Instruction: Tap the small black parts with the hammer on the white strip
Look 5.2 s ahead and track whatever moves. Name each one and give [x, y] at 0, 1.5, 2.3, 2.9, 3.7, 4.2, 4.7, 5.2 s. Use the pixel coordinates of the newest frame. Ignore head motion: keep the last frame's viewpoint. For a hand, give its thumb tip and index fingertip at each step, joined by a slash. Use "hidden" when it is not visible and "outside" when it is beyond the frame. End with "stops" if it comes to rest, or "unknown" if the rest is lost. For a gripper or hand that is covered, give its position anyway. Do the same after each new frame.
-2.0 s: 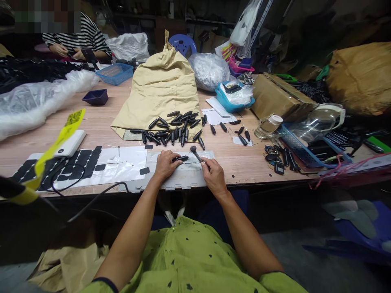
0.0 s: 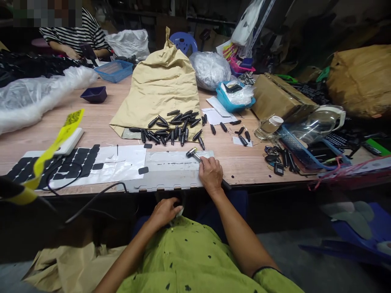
small black tapered part: hidden [179, 158] [181, 158] [184, 181] hidden hidden hidden hidden
small black tapered part: hidden [148, 142] [148, 142] [148, 142] [148, 142] [150, 141] [150, 145] [179, 156]
left hand: [182, 205]/[182, 206] [177, 160]/[179, 157] [178, 159]/[180, 158] [179, 183]/[181, 181] [168, 160]/[169, 157] [153, 149]/[151, 145] [148, 150]/[154, 145] [178, 159]/[180, 155]

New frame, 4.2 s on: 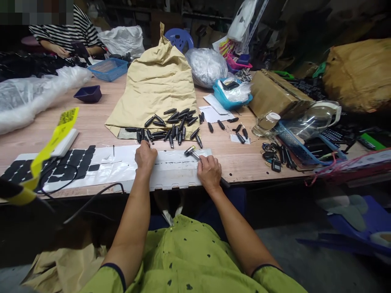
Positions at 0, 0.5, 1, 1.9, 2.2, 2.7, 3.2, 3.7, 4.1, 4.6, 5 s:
small black tapered part: [147, 142] [148, 146] [177, 155] [178, 156] [179, 157] [179, 157] [176, 172] [177, 204] hidden hidden hidden
left hand: [150, 149]/[149, 145] [146, 150]/[152, 145] [177, 159]/[178, 155] [177, 157]/[179, 156] [177, 158]/[180, 156] [177, 159]/[180, 157] [173, 175]/[175, 174] [181, 202]/[178, 205] [172, 141]/[169, 143] [176, 158]/[175, 156] [178, 159]/[178, 157]
right hand: [201, 162]/[198, 158] [200, 162]/[198, 158] [200, 162]/[198, 158] [195, 163]/[190, 159] [194, 163]/[188, 159] [202, 160]/[198, 157] [200, 162]/[198, 159] [199, 162]/[197, 159] stops

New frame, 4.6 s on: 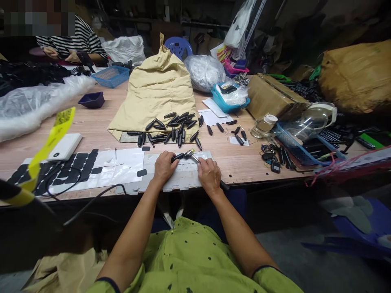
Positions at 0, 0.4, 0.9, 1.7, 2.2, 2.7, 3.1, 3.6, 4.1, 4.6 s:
small black tapered part: [178, 156] [180, 159] [181, 159] [179, 156] [185, 204] hidden hidden hidden hidden hidden
left hand: [177, 160]/[176, 158] [178, 161]/[179, 159] [178, 161]/[179, 159] [175, 154]/[174, 163] [181, 200]/[180, 203] [184, 202]/[183, 205] [180, 144]/[178, 145] [173, 159]/[172, 157] [174, 161]/[174, 158] [175, 161]/[175, 158]
right hand: [200, 164]/[197, 159] [201, 163]/[195, 158] [196, 164]/[190, 158] [202, 162]/[199, 158] [201, 162]/[199, 158] [201, 163]/[198, 158] [200, 163]/[198, 158] [201, 163]/[198, 158] [201, 164]/[195, 159] [193, 164]/[187, 160]

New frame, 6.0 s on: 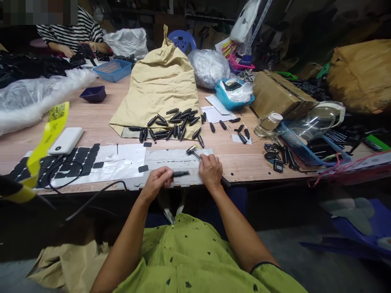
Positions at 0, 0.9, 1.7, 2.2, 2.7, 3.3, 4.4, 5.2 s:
small metal hammer: [197, 155] [196, 157] [196, 157] [196, 156] [192, 158] [187, 160] [196, 156] [196, 157]
small black tapered part: [183, 134] [182, 134] [180, 139] [176, 155] [178, 156] [177, 156] [180, 206] hidden
left hand: [173, 170]/[170, 180] [182, 138]/[181, 138] [178, 141]/[178, 139] [174, 157]/[175, 154] [176, 159]/[177, 155] [177, 159]/[178, 156] [177, 202]/[175, 210] [170, 136]/[169, 135]
right hand: [202, 161]/[199, 156] [200, 162]/[198, 157] [201, 161]/[198, 157] [201, 160]/[199, 157] [196, 162]/[190, 159] [191, 162]/[186, 159] [200, 161]/[198, 157] [200, 161]/[198, 158]

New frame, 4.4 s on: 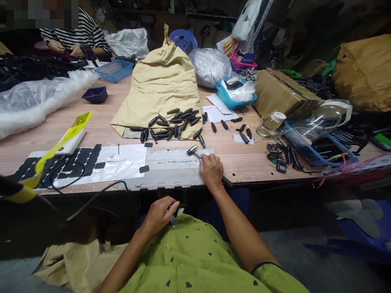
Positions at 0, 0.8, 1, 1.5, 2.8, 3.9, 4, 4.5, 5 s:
small black tapered part: [170, 134] [170, 133] [169, 135] [180, 155] [181, 153] [177, 152] [178, 158] [170, 201] hidden
left hand: [178, 201]/[176, 209] [171, 136]/[171, 134] [169, 138]/[168, 137] [177, 158]/[178, 156] [177, 154]/[179, 157] [173, 152]/[173, 159] [175, 161]/[174, 165] [175, 204]/[176, 203] [177, 155]/[179, 153]

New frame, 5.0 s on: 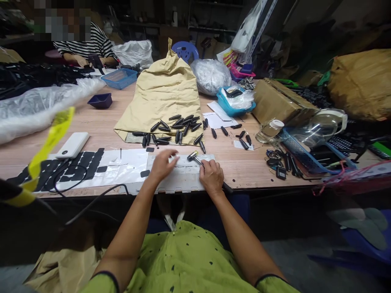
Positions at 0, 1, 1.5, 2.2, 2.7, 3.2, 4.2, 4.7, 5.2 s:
small black tapered part: [181, 138] [178, 162] [179, 162] [180, 162] [176, 158] [179, 210] hidden hidden hidden
small black tapered part: [155, 140] [155, 140] [155, 140] [155, 140] [155, 140] [155, 140] [154, 140] [176, 161] [177, 160]
left hand: [178, 160]/[180, 158] [177, 164]/[178, 161] [178, 164]/[180, 161] [178, 163]/[180, 161] [173, 156]/[173, 165] [179, 208]/[182, 210] [155, 142]/[155, 142] [173, 164]/[174, 161] [175, 163]/[176, 160]
right hand: [202, 166]/[200, 162] [203, 166]/[200, 161] [196, 167]/[191, 164] [200, 165]/[196, 162] [201, 167]/[199, 163] [201, 167]/[199, 163] [200, 167]/[198, 163] stops

